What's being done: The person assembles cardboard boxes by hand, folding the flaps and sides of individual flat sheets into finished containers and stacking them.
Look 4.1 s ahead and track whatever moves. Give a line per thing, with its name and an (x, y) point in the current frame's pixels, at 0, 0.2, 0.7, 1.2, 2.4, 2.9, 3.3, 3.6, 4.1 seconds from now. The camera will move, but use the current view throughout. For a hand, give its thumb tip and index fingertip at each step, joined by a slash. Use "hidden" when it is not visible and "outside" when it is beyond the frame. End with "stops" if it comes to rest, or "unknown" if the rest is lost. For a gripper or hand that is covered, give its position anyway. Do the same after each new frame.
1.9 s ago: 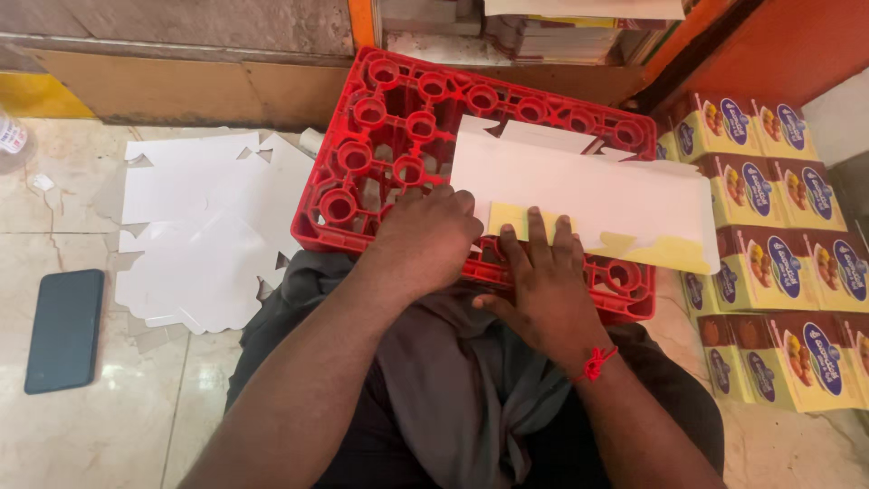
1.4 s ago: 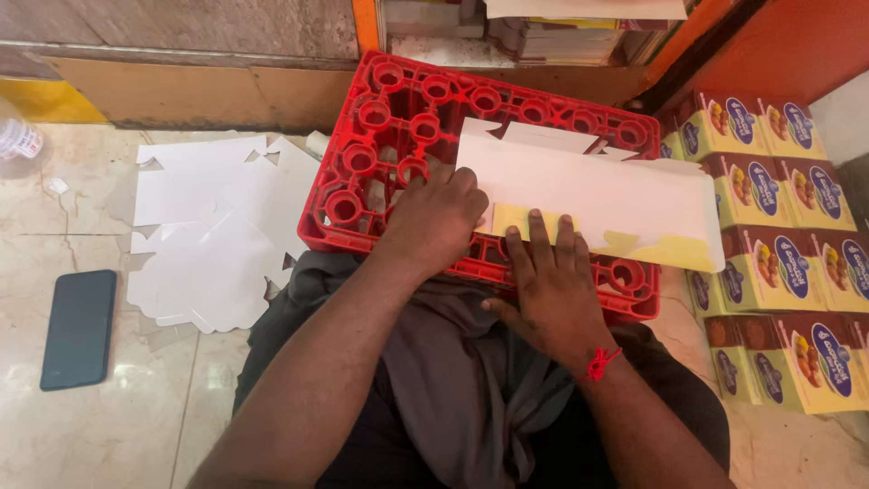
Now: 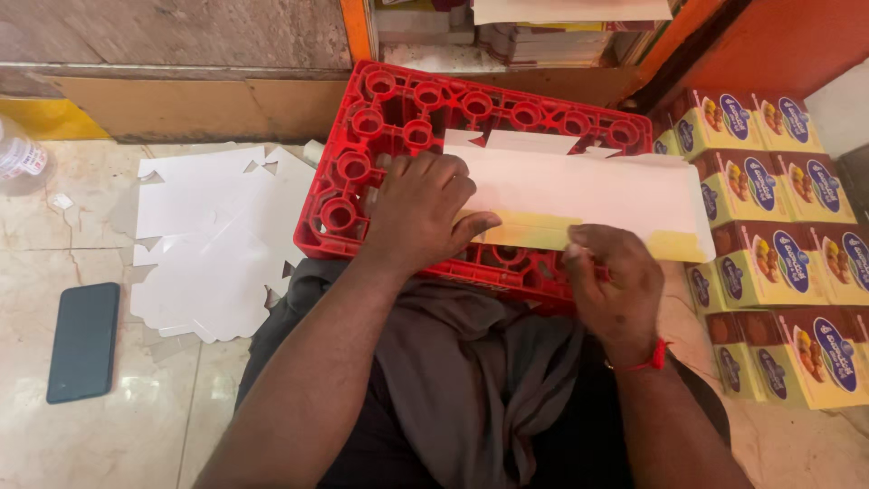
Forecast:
yellow and maroon printed cardboard box: (576, 200) (573, 197) (583, 256) (594, 186) (601, 217) (590, 202) (703, 184) (627, 175) (538, 130)
left hand: (497, 223)/(461, 201) (509, 245)/(468, 236) (573, 246)/(535, 181) (568, 177)/(544, 147) (549, 242)/(545, 189) (561, 239)/(553, 199) (604, 252)/(582, 183) (543, 193)/(544, 194) (554, 187)/(541, 180)
right hand: (576, 245)/(581, 238) (673, 213)/(679, 220) (710, 206)/(724, 183) (611, 231)/(658, 186) (730, 151)/(721, 163) (675, 174)/(659, 192) (761, 146)/(768, 142) (690, 162)/(693, 141) (598, 235)/(581, 209)

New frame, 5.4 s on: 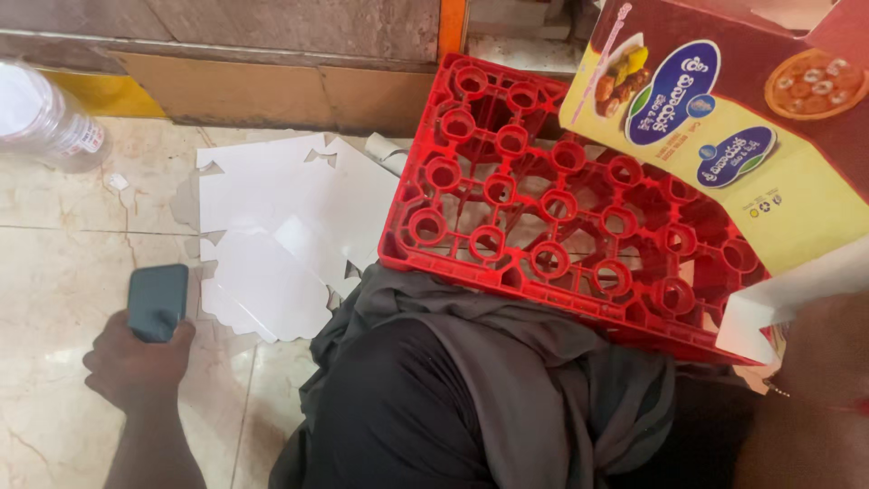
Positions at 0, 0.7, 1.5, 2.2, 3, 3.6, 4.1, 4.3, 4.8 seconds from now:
yellow and maroon printed cardboard box: (754, 170) (742, 155) (738, 187) outside (745, 216) (747, 201) (753, 186) (756, 189) (749, 205)
dark smartphone: (156, 304) (260, 223) (155, 352) (206, 396) stops
left hand: (187, 330)/(133, 321) (270, 252)/(224, 223) (204, 356)/(126, 370) outside/(845, 80) (686, 146)/(652, 91) (759, 226)/(782, 163) (758, 235)/(794, 185) (748, 238)/(802, 184) (727, 273)/(756, 232)
right hand: outside/(837, 259) outside/(829, 249) outside outside outside/(816, 228) (849, 253)/(812, 227) (851, 252)/(835, 228) (854, 256)/(843, 233) (799, 265)/(792, 243)

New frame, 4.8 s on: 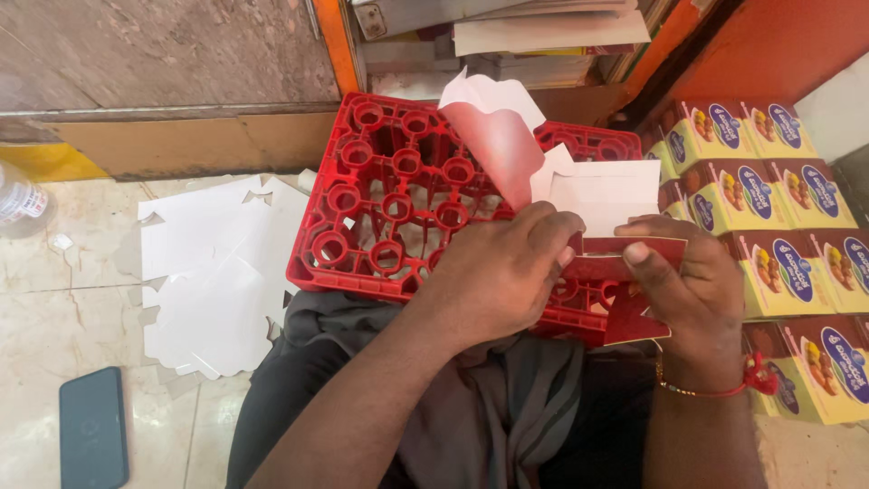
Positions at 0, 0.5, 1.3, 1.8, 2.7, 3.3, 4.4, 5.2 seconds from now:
yellow and maroon printed cardboard box: (577, 204) (566, 248) (509, 274) (515, 286) (511, 308) (472, 153) (652, 144) (636, 140)
left hand: (560, 262)/(571, 225) (574, 322)/(554, 298) (520, 216)/(506, 205) (503, 187)/(498, 178) (547, 244)/(543, 240) (566, 227)/(544, 199) (545, 218)/(539, 201) (541, 239)/(560, 191)
right hand: (633, 249)/(630, 231) (626, 224)/(655, 196) (599, 251)/(592, 232) (596, 253)/(595, 243) (579, 258)/(593, 248) (590, 241)/(584, 210) (652, 199)/(643, 174) (608, 218)/(633, 192)

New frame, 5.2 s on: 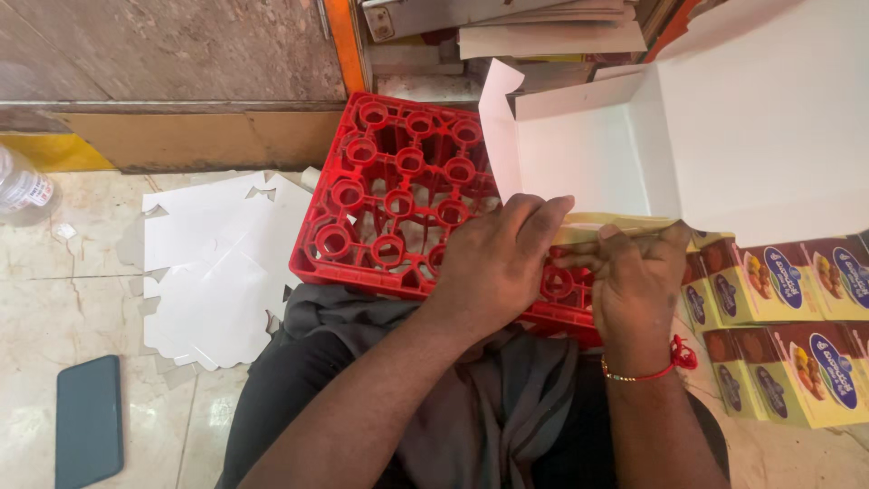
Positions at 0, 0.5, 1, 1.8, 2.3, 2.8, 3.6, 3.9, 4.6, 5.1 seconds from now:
yellow and maroon printed cardboard box: (638, 149) (631, 148) (592, 225) (494, 140) (517, 148) (523, 155) (522, 149) (541, 150) (562, 157) (536, 169)
left hand: (544, 242)/(565, 196) (559, 256)/(579, 197) (496, 192)/(518, 159) (510, 203)/(488, 166) (532, 216)/(520, 199) (533, 231)/(519, 230) (559, 225)/(521, 190) (564, 242)/(495, 178) (544, 237)/(515, 150) (501, 182)/(456, 157)
right hand: (609, 224)/(634, 200) (604, 223)/(629, 197) (657, 259)/(630, 213) (620, 243)/(633, 213) (602, 227)/(618, 231) (577, 234)/(601, 235) (569, 225)/(580, 221) (575, 225)/(596, 201) (583, 227)/(632, 194) (558, 242)/(618, 190)

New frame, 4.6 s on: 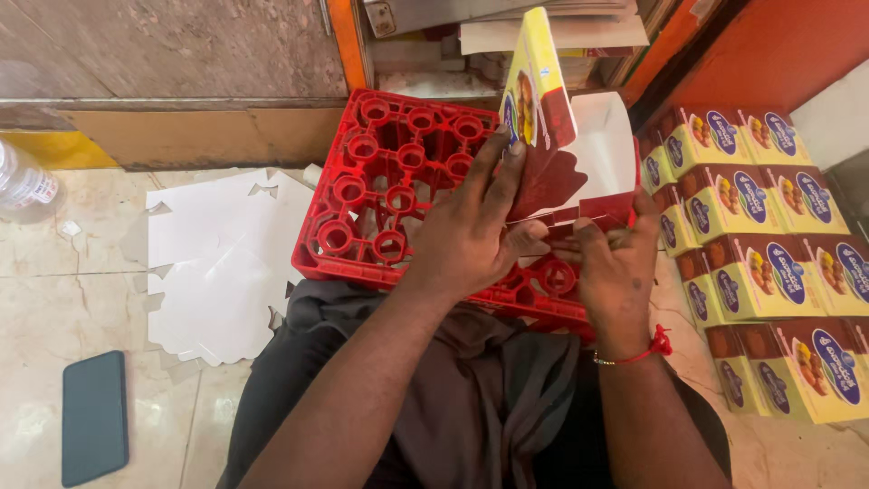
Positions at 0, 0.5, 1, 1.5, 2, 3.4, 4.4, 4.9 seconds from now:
yellow and maroon printed cardboard box: (563, 149) (538, 162) (570, 148) (560, 155) (550, 160) (558, 193) (525, 199) (527, 206)
left hand: (546, 230)/(516, 143) (503, 175)/(458, 151) (558, 223)/(528, 152) (561, 233)/(537, 158) (536, 203)/(511, 141) (568, 254)/(565, 233) (515, 196)/(475, 132) (510, 211)/(485, 143)
right hand: (586, 220)/(634, 187) (560, 235)/(620, 182) (580, 218)/(634, 165) (565, 230)/(610, 175) (544, 252)/(576, 204) (622, 202)/(626, 189) (517, 240)/(581, 200) (513, 245)/(559, 193)

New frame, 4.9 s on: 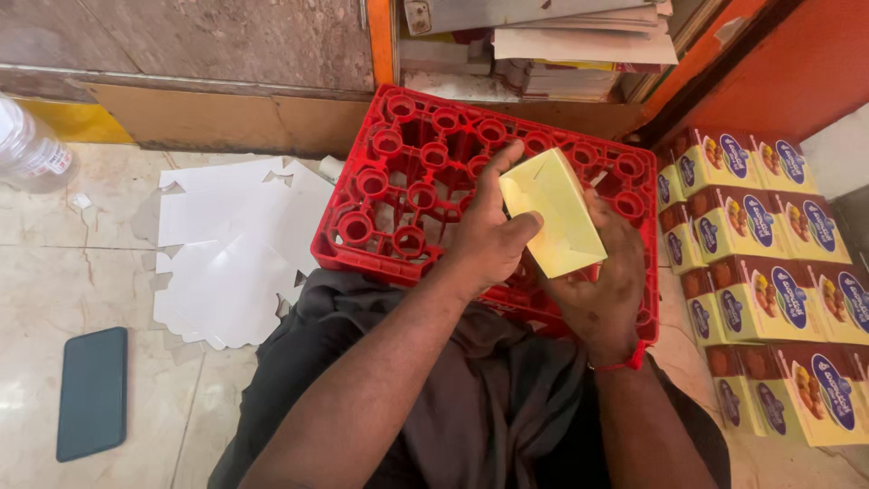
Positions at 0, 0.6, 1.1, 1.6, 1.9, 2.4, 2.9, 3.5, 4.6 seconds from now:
yellow and maroon printed cardboard box: (553, 213) (575, 204) (593, 270) (601, 223) (585, 226) (747, 161) (768, 116) (733, 73) hidden
left hand: (535, 218)/(514, 149) (568, 217)/(522, 150) (573, 227)/(559, 175) (605, 307)/(582, 208) (579, 297)/(575, 211) (541, 270)/(533, 227) (480, 363)/(458, 327) (452, 364)/(418, 332) (298, 170)/(286, 169)
right hand: (537, 251)/(589, 203) (550, 243)/(589, 185) (701, 265)/(635, 214) (670, 221)/(671, 222) (614, 221)/(638, 211) (752, 204)/(790, 174) (756, 162)/(799, 145) (713, 121)/(746, 86) (446, 264)/(458, 237)

